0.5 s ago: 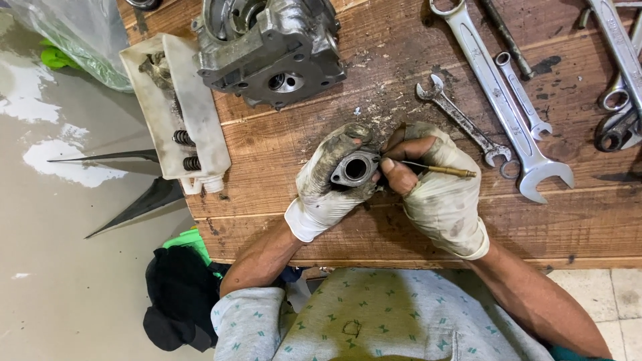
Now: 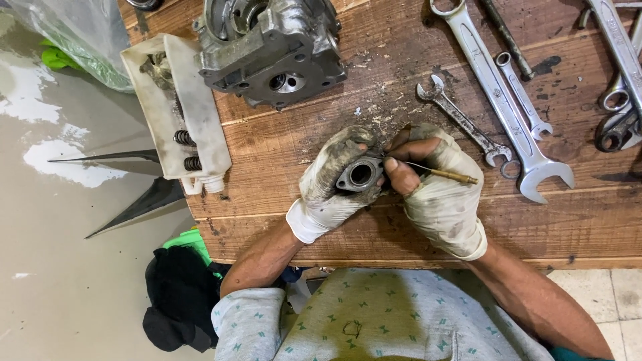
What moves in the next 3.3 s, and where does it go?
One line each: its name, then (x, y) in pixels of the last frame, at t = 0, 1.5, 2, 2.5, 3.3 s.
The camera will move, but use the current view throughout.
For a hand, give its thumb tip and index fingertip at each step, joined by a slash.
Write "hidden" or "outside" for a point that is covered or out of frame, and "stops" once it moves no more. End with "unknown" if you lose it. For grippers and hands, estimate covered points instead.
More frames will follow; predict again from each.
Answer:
thin brass-handled pick tool: (432, 171) (416, 217) hidden hidden (449, 181)
left hand: (379, 178)/(358, 146) (376, 182)/(362, 149) (375, 195)/(366, 150) (380, 200)/(368, 152) (379, 173)/(356, 143)
right hand: (391, 161)/(396, 161) (399, 174)/(385, 168) (389, 204)/(367, 191) (388, 203)/(376, 192) (406, 164)/(411, 161)

